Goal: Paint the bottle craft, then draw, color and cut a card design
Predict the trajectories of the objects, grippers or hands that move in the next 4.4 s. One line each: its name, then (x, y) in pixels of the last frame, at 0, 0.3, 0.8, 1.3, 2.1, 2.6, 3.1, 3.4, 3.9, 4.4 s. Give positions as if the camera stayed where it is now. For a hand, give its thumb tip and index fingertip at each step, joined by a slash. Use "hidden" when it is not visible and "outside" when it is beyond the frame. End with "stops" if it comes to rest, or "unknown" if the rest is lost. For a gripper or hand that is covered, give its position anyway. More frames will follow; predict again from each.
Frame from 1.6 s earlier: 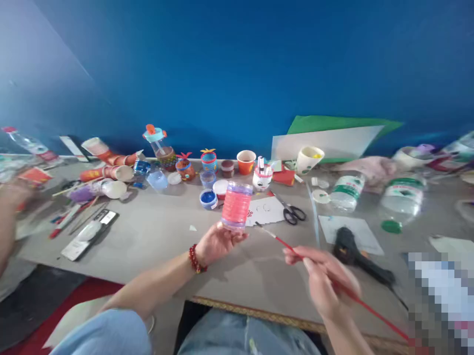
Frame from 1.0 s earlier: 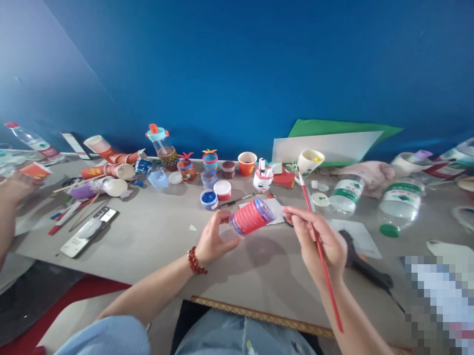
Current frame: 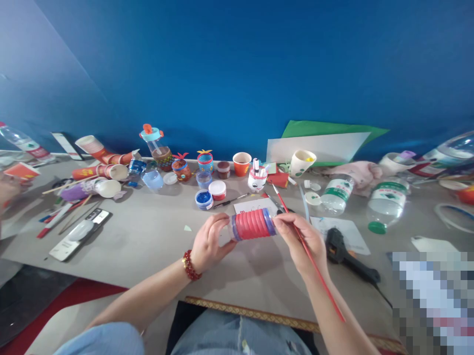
red and blue painted plastic bottle cup: (252, 225) (256, 222) (254, 225) (250, 223) (244, 217) stops
long red paintbrush: (305, 248) (309, 246) (307, 244) (304, 244) (315, 243) (286, 287) (281, 287) (282, 288) stops
left hand: (235, 239)/(231, 222) (227, 238)/(226, 212) (231, 233)/(232, 220) (229, 237)/(227, 216) (230, 239)/(221, 215) stops
right hand: (277, 221)/(275, 224) (282, 224)/(282, 228) (282, 230)/(280, 233) (281, 231)/(277, 232) (298, 227)/(284, 217) (290, 291)/(265, 272) (277, 280)/(258, 268) (278, 280)/(258, 270) (281, 284)/(261, 272) (284, 287)/(264, 274)

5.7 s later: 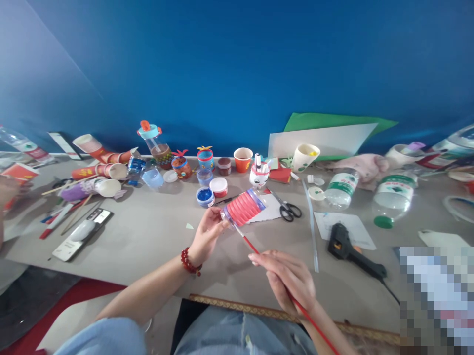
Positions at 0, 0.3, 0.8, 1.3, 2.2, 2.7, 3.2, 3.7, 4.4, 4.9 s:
red and blue painted plastic bottle cup: (243, 208) (242, 208) (240, 206) (238, 205) (242, 209) (248, 213) (299, 201) (298, 202) (259, 225) (255, 231)
long red paintbrush: (281, 283) (286, 287) (288, 286) (294, 286) (303, 233) (304, 238) (375, 235) (369, 234) (296, 248) (285, 252)
left hand: (227, 221)/(224, 213) (226, 219)/(224, 213) (223, 216)/(223, 216) (219, 211)/(229, 211) (221, 216)/(230, 213) (224, 220)/(231, 213) (224, 217)/(228, 215) (233, 224)/(226, 233) (236, 239)/(241, 232) (254, 233)/(254, 235)
right hand: (273, 271)/(253, 258) (282, 280)/(263, 265) (284, 281)/(265, 266) (289, 276)/(269, 264) (279, 212)/(273, 205) (278, 219)/(273, 219) (336, 213)/(334, 211) (332, 213)/(330, 211) (277, 231)/(271, 232) (267, 234)/(259, 234)

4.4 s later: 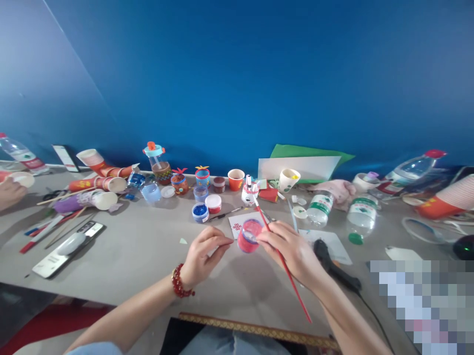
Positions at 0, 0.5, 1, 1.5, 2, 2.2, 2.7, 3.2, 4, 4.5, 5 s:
red and blue painted plastic bottle cup: (250, 237) (245, 242) (246, 240) (234, 185) (231, 192) stops
long red paintbrush: (280, 256) (272, 261) (284, 256) (297, 250) (295, 252) (294, 252) (289, 250) stops
left hand: (229, 250)/(233, 243) (245, 243)/(245, 246) (245, 240)/(245, 245) (234, 180)/(233, 186) (232, 185)/(232, 190) (232, 186)/(232, 190) (231, 186)/(233, 188) (204, 216)/(204, 225) (192, 222)/(193, 226) (180, 208)/(174, 206) (187, 190)/(167, 179)
right hand: (264, 241)/(259, 243) (256, 245)/(249, 246) (268, 240)/(261, 239) (281, 232)/(278, 228) (279, 233)/(273, 227) (278, 233)/(272, 228) (275, 233)/(270, 228) (274, 235)/(268, 230) (274, 236)/(265, 229) stops

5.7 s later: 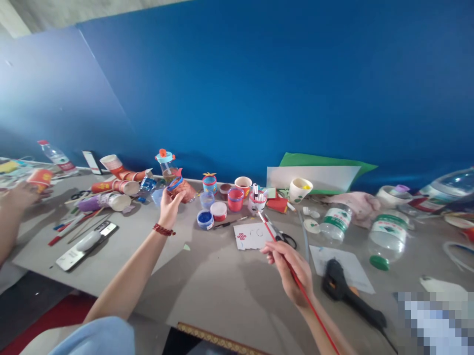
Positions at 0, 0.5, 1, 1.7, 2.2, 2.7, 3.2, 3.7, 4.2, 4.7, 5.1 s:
long red paintbrush: (294, 277) (296, 271) (298, 268) (310, 273) (308, 269) (315, 275) (308, 245) (235, 207) (230, 208) (228, 206) (268, 204)
brown painted bottle craft with eyes and blue rim: (181, 191) (217, 228) (221, 237) (227, 235) (225, 234) (224, 234) (237, 272) (234, 274) (236, 273) (235, 272) (220, 240)
left hand: (184, 191)/(179, 186) (207, 221)/(224, 219) (213, 228)/(230, 225) (230, 254)/(222, 223) (230, 250)/(222, 223) (223, 244)/(223, 222) (233, 301)/(238, 251) (228, 304)/(235, 252) (228, 304)/(236, 252) (227, 298)/(235, 250) (213, 247)/(220, 227)
right hand: (277, 255)/(267, 247) (279, 252)/(270, 243) (281, 247)/(272, 238) (295, 247)/(280, 236) (291, 247)/(281, 235) (285, 246)/(281, 239) (277, 231)/(269, 229) (217, 210)/(214, 216) (217, 210)/(214, 217) (215, 210)/(214, 216) (246, 201)/(241, 203)

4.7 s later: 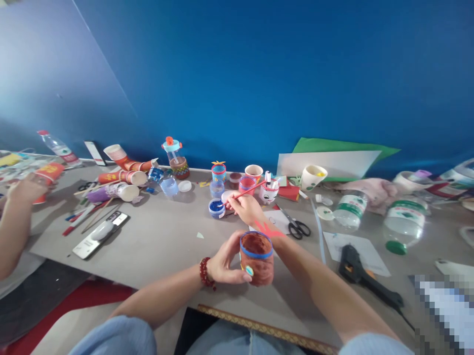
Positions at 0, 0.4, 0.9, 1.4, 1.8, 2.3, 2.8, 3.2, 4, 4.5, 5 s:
long red paintbrush: (242, 194) (288, 191) (341, 242) (340, 249) (337, 246) (335, 243) stops
brown painted bottle craft with eyes and blue rim: (257, 259) (239, 228) stops
left hand: (249, 284)/(253, 238) (232, 235)/(236, 215) (235, 226)/(240, 212) (236, 230)/(240, 216) (235, 231)/(240, 217) (235, 231)/(241, 216) (234, 230)/(241, 217) (233, 231)/(240, 217) stops
right hand: (229, 199)/(227, 205) (264, 188)/(257, 191) (316, 240)/(311, 240) (312, 246)/(307, 247) (311, 243)/(305, 245) (309, 242)/(303, 243) (308, 242)/(303, 242) (307, 241)/(303, 242) (309, 240)/(304, 242) (308, 240)/(302, 241) (308, 239)/(301, 239)

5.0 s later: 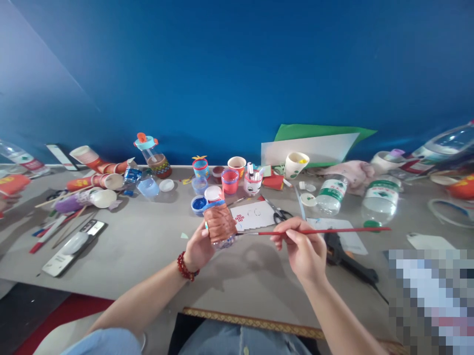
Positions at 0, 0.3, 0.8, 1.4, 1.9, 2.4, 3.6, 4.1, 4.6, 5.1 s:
long red paintbrush: (311, 231) (311, 234) (312, 232) (318, 233) (317, 246) (318, 250) (320, 247) (320, 240) (318, 236) (323, 238)
right hand: (287, 231)/(280, 232) (287, 232)/(280, 233) (286, 231)/(279, 233) (293, 230)/(287, 232) (288, 241)/(283, 244) (286, 241)/(278, 245) (287, 241)/(280, 242) (287, 236)/(280, 238) (286, 232)/(279, 232) (289, 233)/(283, 233)

